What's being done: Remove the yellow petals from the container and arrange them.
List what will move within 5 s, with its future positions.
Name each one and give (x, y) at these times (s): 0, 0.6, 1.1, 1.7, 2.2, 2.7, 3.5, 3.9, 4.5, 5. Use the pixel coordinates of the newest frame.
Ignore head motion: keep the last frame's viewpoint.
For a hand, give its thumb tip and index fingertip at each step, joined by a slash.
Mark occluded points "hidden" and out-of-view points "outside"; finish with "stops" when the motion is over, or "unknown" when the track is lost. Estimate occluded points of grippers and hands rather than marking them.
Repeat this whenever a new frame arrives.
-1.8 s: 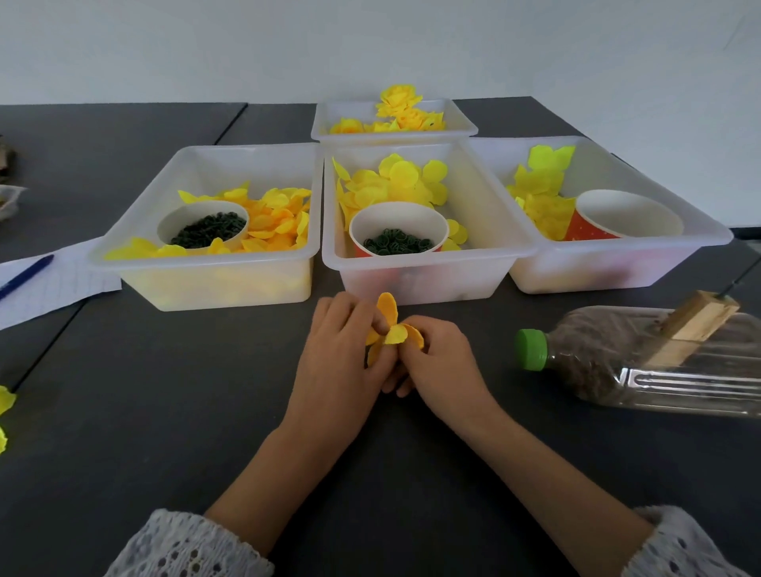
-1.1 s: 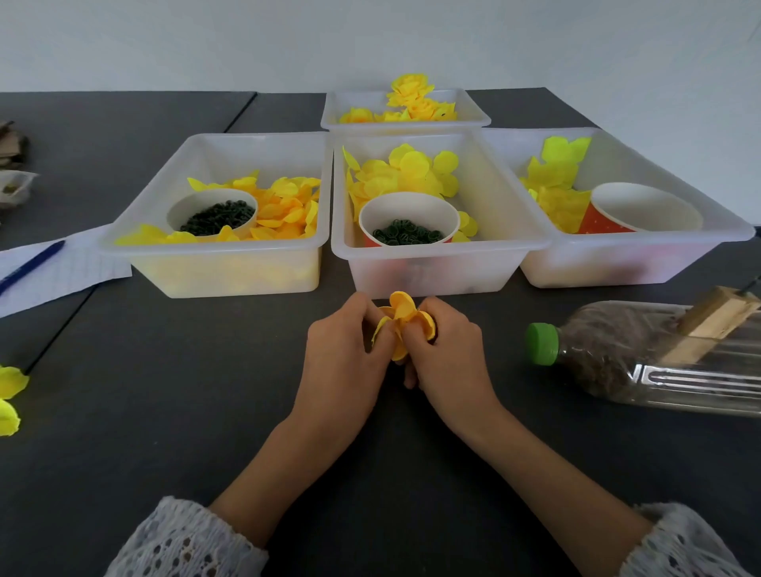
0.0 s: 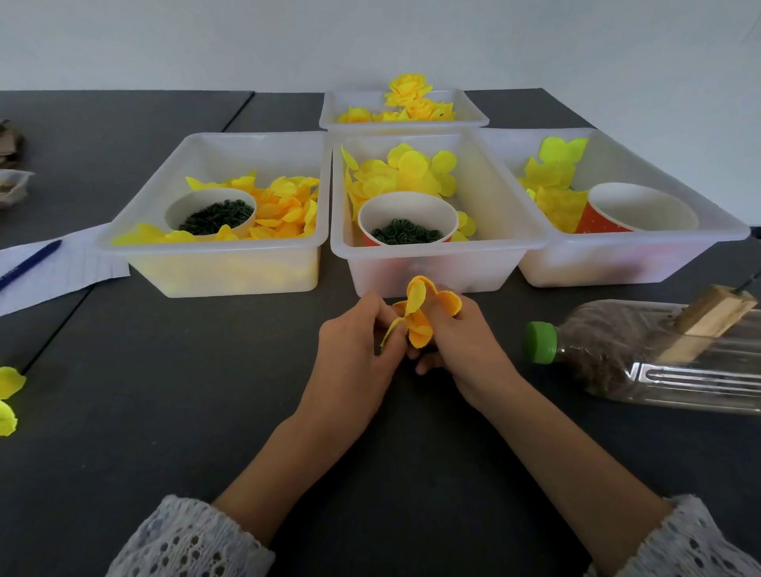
orange-yellow four-petal flower piece: (426, 313) (423, 331) (427, 333) (424, 329) (418, 329) (419, 327) (416, 324) (420, 299) (422, 312) (412, 321)
pale yellow petal layer: (397, 321) (402, 330) (404, 333) (406, 333) (400, 326) (402, 317) (400, 310) (413, 304) (394, 295) (385, 318)
left hand: (406, 326)/(402, 332) (405, 338)/(404, 345) (406, 339)/(403, 345) (419, 339)/(413, 337) (403, 326)/(397, 315) (397, 319)/(399, 311) (408, 310)/(400, 317) (412, 301)/(405, 311) (396, 290)/(393, 304) (397, 316)/(395, 322)
right hand: (413, 286)/(402, 310) (415, 303)/(403, 310) (412, 303)/(408, 318) (412, 303)/(403, 315) (399, 308)/(400, 317) (408, 305)/(407, 313) (409, 297)/(407, 310) (419, 300)/(416, 313) (418, 295)/(420, 306) (397, 306)/(406, 301)

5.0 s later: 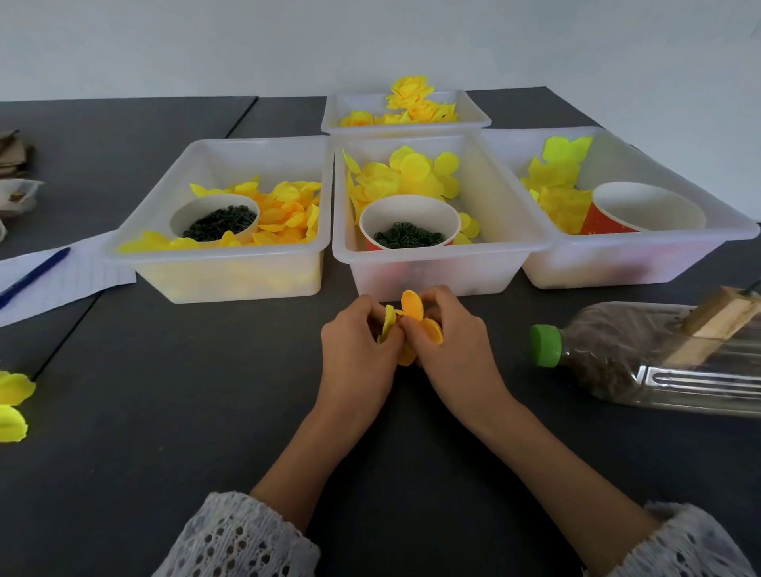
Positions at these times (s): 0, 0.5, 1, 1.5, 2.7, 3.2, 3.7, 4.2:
orange-yellow four-petal flower piece: (415, 325) (434, 313) (423, 315) (427, 313) (417, 310) (429, 303) (425, 308) (419, 303)
pale yellow petal layer: (388, 321) (397, 321) (382, 320) (387, 324) (382, 317) (401, 309) (393, 319) (283, 229)
left hand: (400, 320)/(398, 325) (407, 312)/(399, 322) (408, 305)/(396, 314) (404, 310)/(401, 321) (393, 296)/(387, 301) (414, 310)/(397, 334) (398, 315)/(405, 331) (303, 231)/(295, 258)
right hand: (399, 309)/(409, 305) (441, 306)/(434, 320) (427, 299)/(425, 313) (408, 294)/(422, 317) (398, 300)/(405, 313) (419, 298)/(418, 316) (423, 309)/(418, 328) (412, 298)/(410, 313)

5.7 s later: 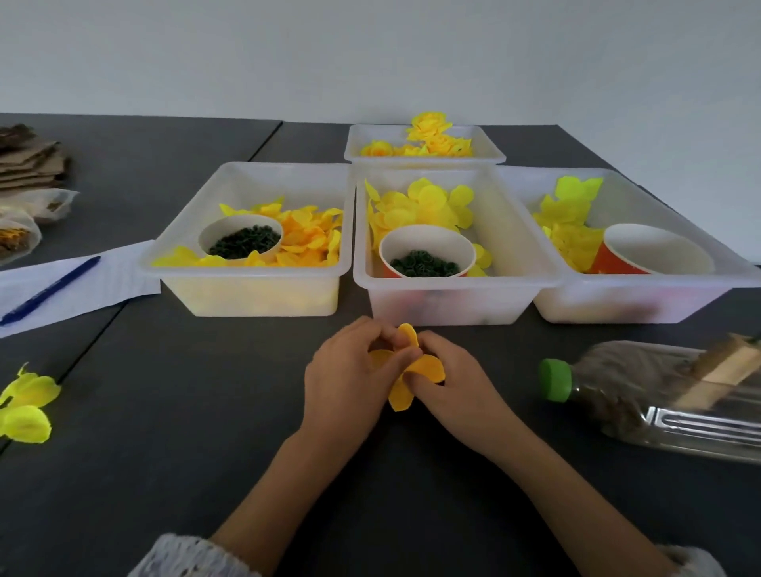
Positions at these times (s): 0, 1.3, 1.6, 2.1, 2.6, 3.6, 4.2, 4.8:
orange-yellow four-petal flower piece: (407, 366) (402, 370) (403, 358) (412, 363) (414, 361) (425, 348) (426, 346) (421, 355)
pale yellow petal layer: hidden hidden hidden hidden hidden (411, 333) (392, 335) (398, 356)
left hand: (418, 348)/(408, 347) (411, 351)/(408, 354) (408, 343)/(397, 348) (404, 348)/(400, 354) (404, 364)/(400, 356) (410, 340)/(403, 348) (399, 334)/(395, 350) (420, 355)/(400, 333)
right hand: (399, 366)/(394, 359) (392, 370)/(387, 357) (401, 351)/(387, 358) (414, 342)/(401, 366) (418, 348)/(415, 364) (412, 346)/(420, 350) (427, 342)/(431, 348) (422, 331)/(421, 356)

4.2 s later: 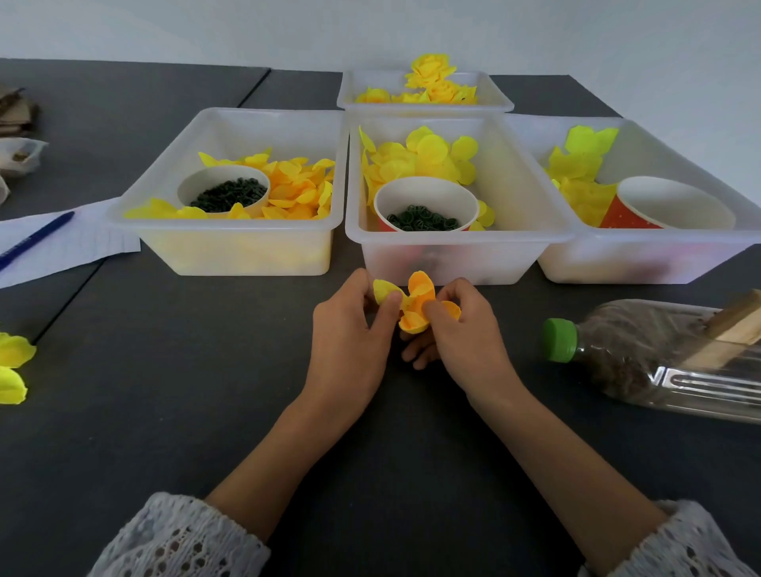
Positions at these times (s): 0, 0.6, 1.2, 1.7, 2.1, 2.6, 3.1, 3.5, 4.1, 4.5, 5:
orange-yellow four-petal flower piece: (423, 305) (417, 314) (406, 315) (413, 314) (413, 317) (404, 324) (417, 319) (422, 303) (431, 299) (425, 301) (424, 309)
pale yellow petal layer: (386, 293) (393, 315) (385, 314) (378, 312) (383, 306) (391, 310) (388, 316) (388, 294) (388, 305) (383, 297) (397, 312)
left hand: (395, 292)/(390, 309) (417, 315)/(395, 291) (397, 301)/(386, 284) (401, 299)/(399, 288) (388, 300)/(385, 288) (403, 295)/(390, 318) (382, 294)/(375, 320) (407, 298)/(390, 287) (396, 305)/(391, 310) (384, 304)/(379, 308) (400, 307)/(392, 319)
right hand: (424, 301)/(428, 308) (419, 289)/(418, 315) (397, 303)/(405, 323) (423, 304)/(402, 337) (419, 306)/(409, 333) (401, 303)/(408, 326) (432, 290)/(427, 325) (409, 290)/(416, 300) (420, 289)/(430, 300) (424, 294)/(429, 300) (418, 281)/(420, 309)

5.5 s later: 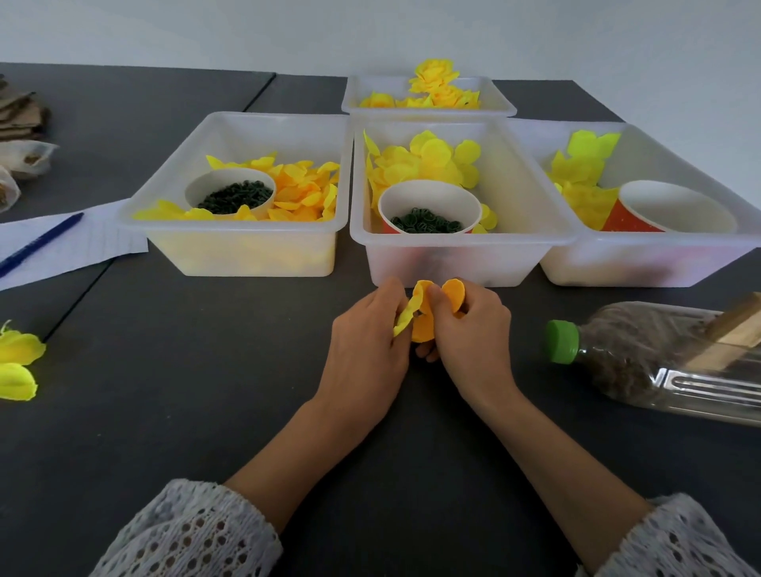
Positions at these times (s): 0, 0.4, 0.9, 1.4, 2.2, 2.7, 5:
orange-yellow four-petal flower piece: (435, 308) (436, 306) (428, 295) (423, 297) (429, 293) (428, 296) hidden
pale yellow petal layer: (408, 312) (409, 312) (373, 288) (376, 302) (245, 97) hidden hidden
left hand: (404, 310)/(402, 322) (405, 314)/(404, 324) (385, 277)/(377, 299) (398, 305)/(382, 325) (251, 106)/(235, 91) (313, 205)/(305, 189) unknown
right hand: (434, 281)/(433, 314) (443, 287)/(441, 317) (403, 292)/(418, 297) (409, 295)/(417, 292) (416, 291)/(424, 300) (413, 297)/(420, 298) unknown

